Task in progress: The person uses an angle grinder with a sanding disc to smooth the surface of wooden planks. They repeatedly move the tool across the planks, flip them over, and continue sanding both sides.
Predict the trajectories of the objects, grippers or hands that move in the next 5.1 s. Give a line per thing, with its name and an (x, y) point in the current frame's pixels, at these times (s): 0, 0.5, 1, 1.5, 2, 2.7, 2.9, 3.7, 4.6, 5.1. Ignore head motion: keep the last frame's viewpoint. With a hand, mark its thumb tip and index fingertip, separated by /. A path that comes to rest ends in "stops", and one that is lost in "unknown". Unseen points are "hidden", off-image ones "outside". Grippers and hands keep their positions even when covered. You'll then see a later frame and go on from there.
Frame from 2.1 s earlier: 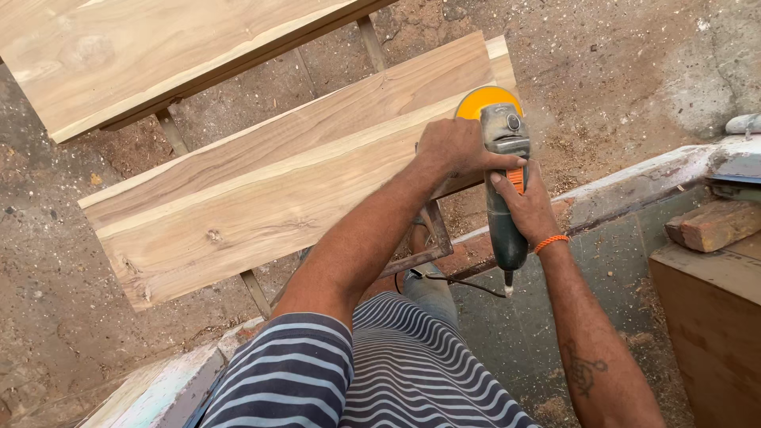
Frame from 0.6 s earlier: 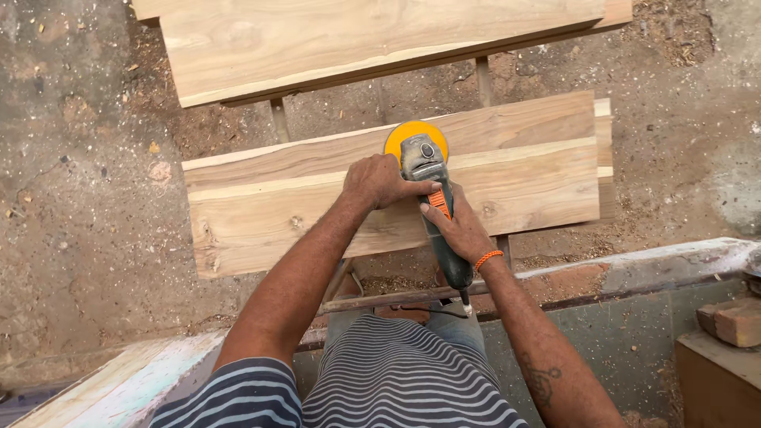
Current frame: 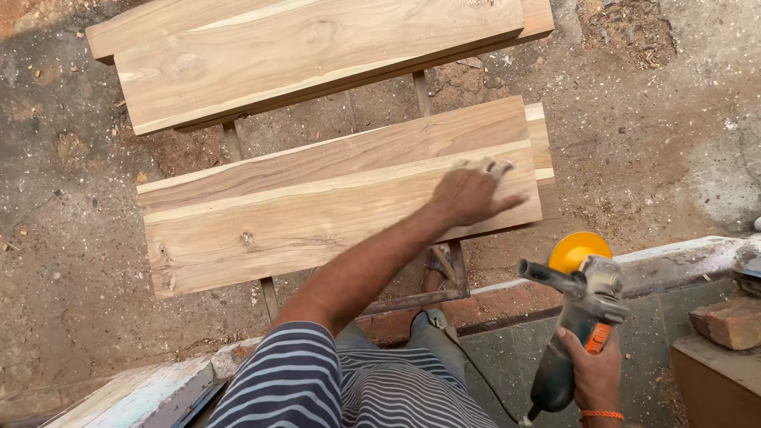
angle grinder with yellow sanding disc: (585, 315) (563, 381) (557, 373) (559, 365) (573, 362) (565, 358) (565, 349) (507, 310) (200, 294) (375, 247)
two-tone wooden plank with dark knot: (341, 200) (341, 200) (340, 199) (346, 218) (346, 223) (323, 127) (338, 171) (313, 191) (329, 191) (329, 191)
left hand: (521, 202)/(505, 169) (238, 200)/(202, 176) (369, 158)/(352, 121) (386, 263)/(377, 214) (351, 256)/(388, 239) (340, 87)/(323, 69) (355, 138)/(341, 112) (369, 248)/(363, 198) (195, 295)/(183, 309) (380, 254)/(356, 240)
right hand: (562, 331)/(583, 315) (538, 388)/(572, 376) (531, 375)/(566, 359) (539, 363)/(573, 350) (548, 366)/(580, 356) (543, 360)/(578, 351) (538, 351)/(577, 340) (483, 325)/(512, 306) (190, 318)/(211, 272) (372, 260)/(381, 246)

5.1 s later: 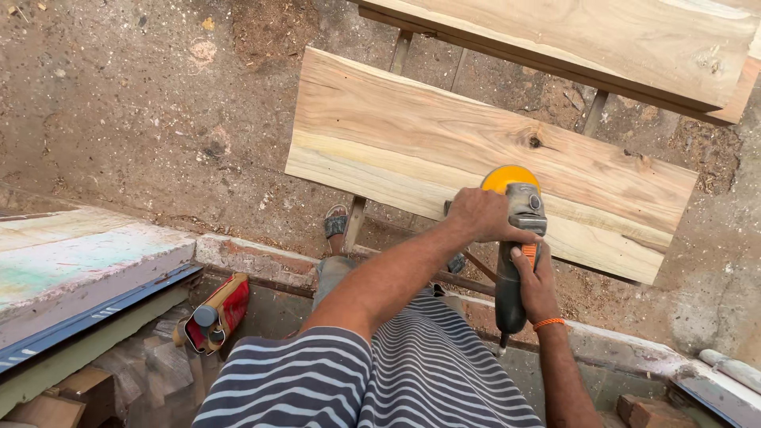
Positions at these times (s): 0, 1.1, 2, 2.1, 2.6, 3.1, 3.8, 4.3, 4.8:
angle grinder with yellow sanding disc: (520, 238) (474, 132) (606, 215) (558, 201) (371, 134) (618, 204) (512, 228) (429, 194) (640, 270)
left hand: (534, 247)/(489, 221) (485, 130)/(434, 123) (628, 217)/(574, 183) (573, 204)/(518, 180) (363, 136)/(320, 139) (634, 202)/(577, 171) (516, 232)/(466, 204) (417, 197)/(374, 180) (658, 274)/(607, 234)
right hand: (517, 250)/(521, 239) (467, 140)/(485, 131) (603, 217)/(605, 211) (552, 204)/(564, 195) (369, 157)/(394, 128) (620, 212)/(633, 200) (505, 242)/(528, 225) (425, 219)/(452, 196) (640, 275)/(639, 266)

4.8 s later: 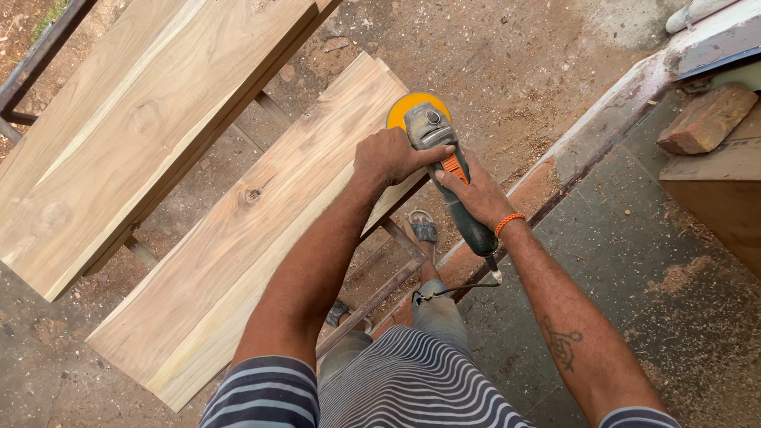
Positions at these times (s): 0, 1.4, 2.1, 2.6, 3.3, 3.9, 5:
angle grinder with yellow sanding disc: (446, 163) (381, 214) (357, 273) (224, 356) (408, 187) (199, 353) (261, 344)
left hand: (451, 157)/(400, 165) (383, 216)/(342, 233) (360, 279)/(331, 289) (221, 363)/(219, 378) (415, 186)/(384, 178) (196, 360)/(199, 374) (256, 355)/(254, 363)
right hand: (440, 176)/(453, 150) (380, 234)/(393, 190) (357, 293)/(363, 252) (222, 383)/(224, 333) (411, 192)/(415, 174) (196, 378)/(206, 329) (266, 361)/(273, 329)

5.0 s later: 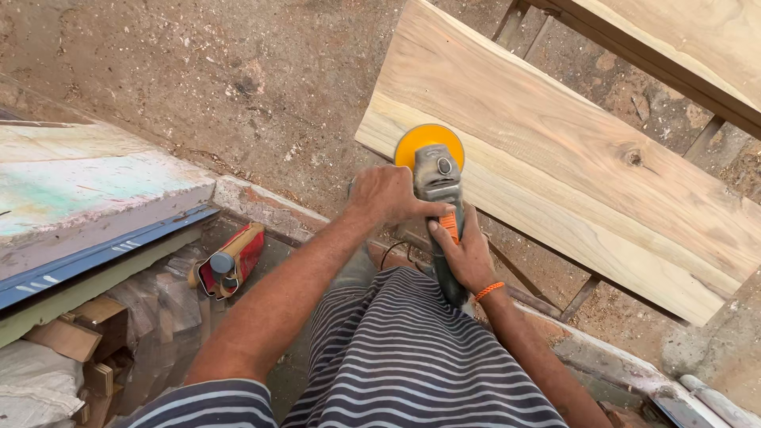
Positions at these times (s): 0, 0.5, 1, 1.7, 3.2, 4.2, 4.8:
angle grinder with yellow sanding disc: (442, 208) (436, 58) (418, 160) (625, 279) (651, 314) (426, 144) (657, 261)
left hand: (447, 216)/(398, 200) (445, 53)/(396, 45) (426, 165)/(377, 160) (649, 296)/(604, 251) (670, 323)/(619, 280) (424, 144)/(374, 142) (671, 269)/(614, 228)
right hand: (434, 224)/(451, 209) (424, 62)/(441, 65) (412, 174)/(435, 155) (619, 285)/(620, 277) (650, 318)/(653, 309) (425, 161)/(447, 144) (656, 266)/(657, 261)

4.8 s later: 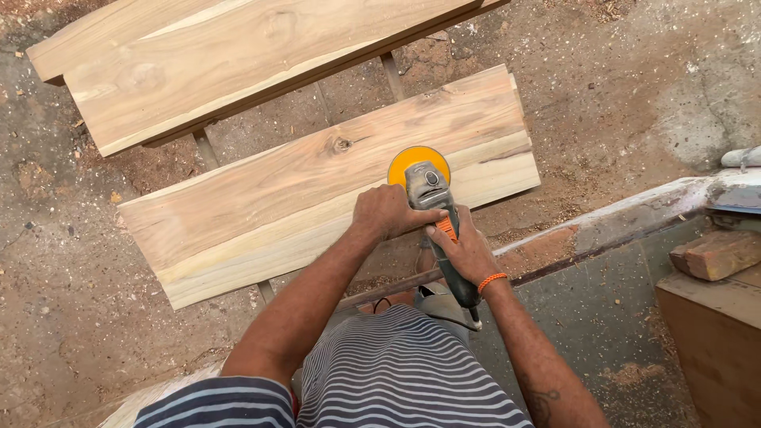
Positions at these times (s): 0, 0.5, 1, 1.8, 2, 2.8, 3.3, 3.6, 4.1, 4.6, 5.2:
angle grinder with yellow sanding disc: (439, 218) (509, 157) (273, 203) (294, 225) (342, 246) (280, 263) (416, 247) (268, 285) (341, 267) (524, 188) (362, 284)
left hand: (443, 220)/(396, 218) (521, 145)/(472, 136) (265, 199)/(245, 201) (285, 222)/(266, 219) (337, 250)/(317, 235) (278, 267)/(250, 272) (423, 253)/(391, 233) (267, 292)/(242, 298) (343, 274)/(303, 278) (535, 187)/(478, 183) (365, 295)/(331, 289)
right hand: (430, 229)/(449, 212) (502, 153)/(509, 150) (260, 211)/(283, 195) (287, 232)/(304, 217) (339, 253)/(355, 239) (270, 282)/(296, 248) (414, 256)/(425, 244) (260, 304)/(281, 271) (332, 286)/(355, 245) (517, 196)/(524, 183) (359, 301)/(375, 274)

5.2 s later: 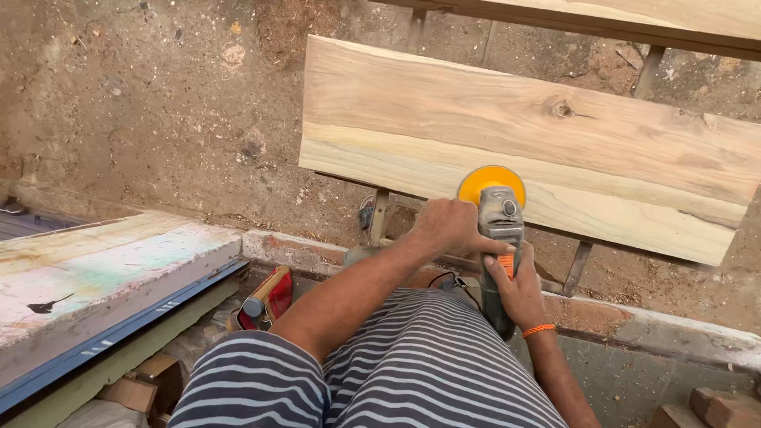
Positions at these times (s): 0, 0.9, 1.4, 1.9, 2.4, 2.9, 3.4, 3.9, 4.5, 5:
angle grinder with yellow sanding disc: (499, 245) (465, 139) (601, 313) (592, 347) (628, 345) (633, 353) (625, 311) (640, 317) (661, 325) (595, 329)
two-tone wooden plank with dark knot: (526, 147) (526, 147) (526, 147) (490, 130) (488, 154) (512, 133) outside outside outside outside
left hand: (509, 256)/(460, 233) (465, 164)/(440, 152) (617, 323)/(562, 278) (509, 104)/(474, 79) (508, 229)/(533, 190) (526, 155)/(562, 121) outside outside outside (342, 53)/(308, 48)
right hand: (490, 259)/(510, 243) (443, 163)/(460, 152) (602, 336)/(567, 314) (581, 365)/(563, 347) (627, 360)/(601, 338) (628, 363)/(607, 340) (614, 315)/(592, 306) unknown

